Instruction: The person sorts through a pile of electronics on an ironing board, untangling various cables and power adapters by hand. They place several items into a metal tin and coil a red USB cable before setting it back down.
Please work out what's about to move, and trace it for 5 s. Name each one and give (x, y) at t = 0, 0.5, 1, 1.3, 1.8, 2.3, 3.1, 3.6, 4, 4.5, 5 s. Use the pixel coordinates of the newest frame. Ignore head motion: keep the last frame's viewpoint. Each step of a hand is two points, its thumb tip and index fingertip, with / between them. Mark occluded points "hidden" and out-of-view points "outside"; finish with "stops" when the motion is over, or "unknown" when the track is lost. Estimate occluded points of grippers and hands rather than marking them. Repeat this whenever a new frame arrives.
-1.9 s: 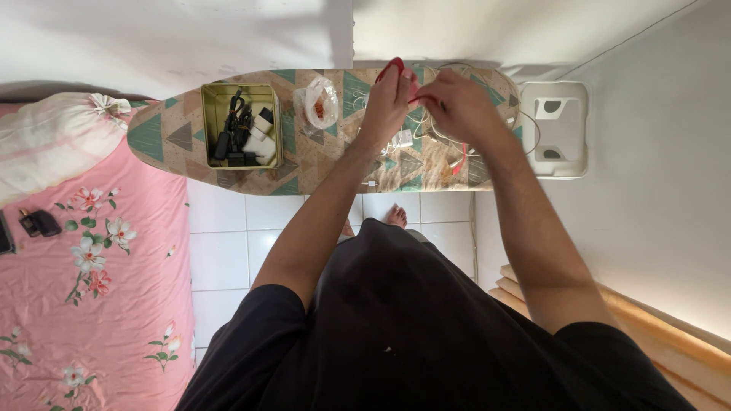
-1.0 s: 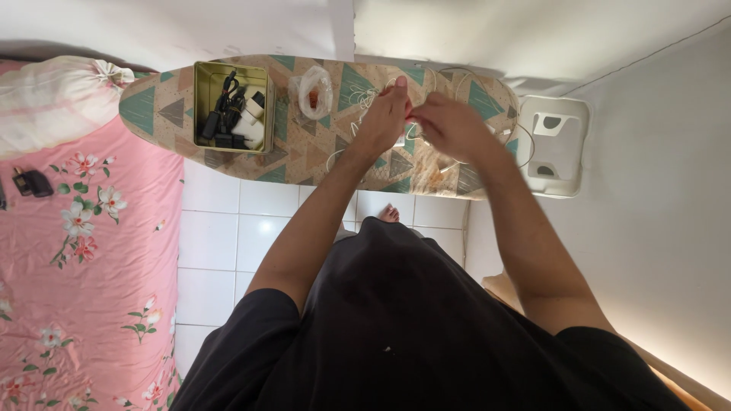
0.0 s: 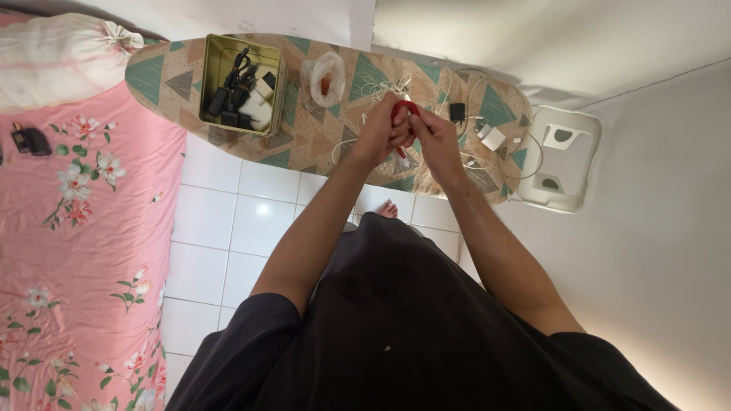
red USB cable with white charger: (404, 115) (406, 113) (387, 95) (381, 89) (374, 75) (338, 82) (294, 83) (262, 68) (262, 67) (252, 56) (258, 56)
left hand: (394, 93)/(391, 121) (402, 77)/(410, 117) (367, 74)/(379, 87) (365, 79)/(374, 70) (359, 94)/(362, 87) (320, 75)/(332, 86) (295, 86)/(300, 90) (260, 67)/(272, 71) (261, 73)/(266, 83) (252, 65)/(258, 69) (259, 64)/(265, 72)
right hand: (411, 117)/(399, 109) (408, 107)/(402, 94) (392, 91)/(386, 78) (390, 86)/(388, 72) (387, 70)/(386, 56) (348, 76)/(349, 65) (293, 96)/(296, 78) (264, 75)/(262, 65) (296, 59)/(290, 64) (322, 74)/(323, 73) (318, 63)/(319, 63)

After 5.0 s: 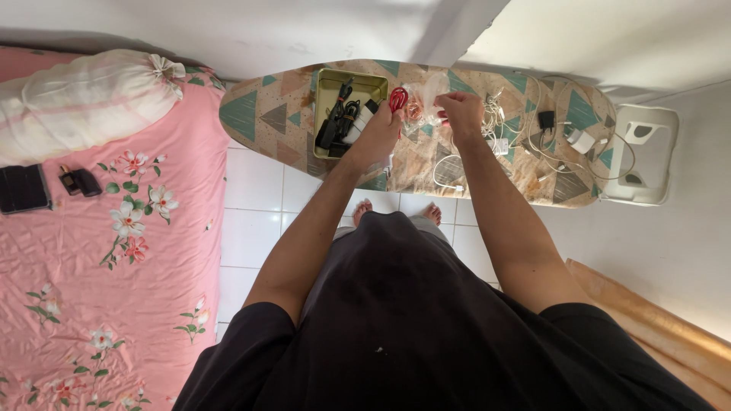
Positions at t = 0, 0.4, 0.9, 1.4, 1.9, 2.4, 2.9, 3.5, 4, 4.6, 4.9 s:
right hand: (439, 100)/(438, 100) (434, 106)/(432, 102) (423, 116)/(423, 112) (426, 110)/(426, 107) (424, 116)/(422, 111) (434, 103)/(435, 103) (442, 106)/(440, 105) (428, 115)/(430, 112) (422, 113)/(424, 111) (436, 105)/(435, 101) (446, 104)/(443, 101)

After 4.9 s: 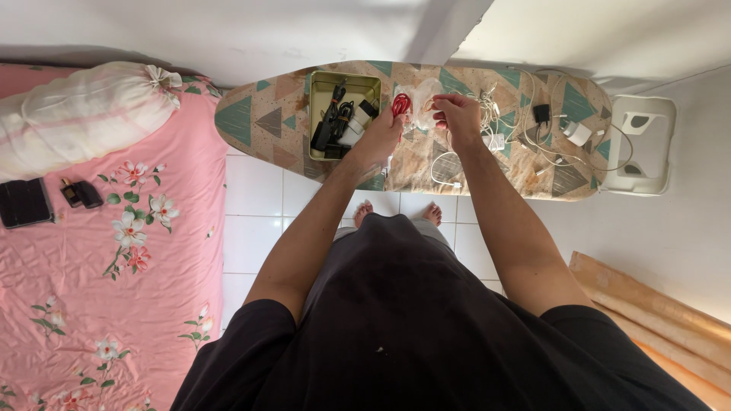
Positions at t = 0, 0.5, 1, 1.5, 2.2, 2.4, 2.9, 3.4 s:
red USB cable with white charger: (401, 107) (402, 108) (404, 108) (403, 107) (419, 109) (421, 111) (435, 119) (454, 130)
thin rubber band: (428, 105) (430, 106) (431, 99) (433, 105) (433, 109) (437, 124) (449, 126) hidden
left hand: (402, 116)/(404, 119) (403, 117)/(404, 121) (406, 117)/(406, 124) (406, 113)/(410, 119) (424, 104)/(428, 113) (424, 103)/(426, 116) (440, 124)/(444, 126) (444, 132)/(445, 126)
right hand: (438, 101)/(435, 98) (435, 102)/(435, 101) (437, 100)/(435, 93) (436, 105)/(438, 97) (438, 110)/(437, 102) (444, 127)/(444, 126) (463, 123)/(460, 106) (449, 127)/(444, 109)

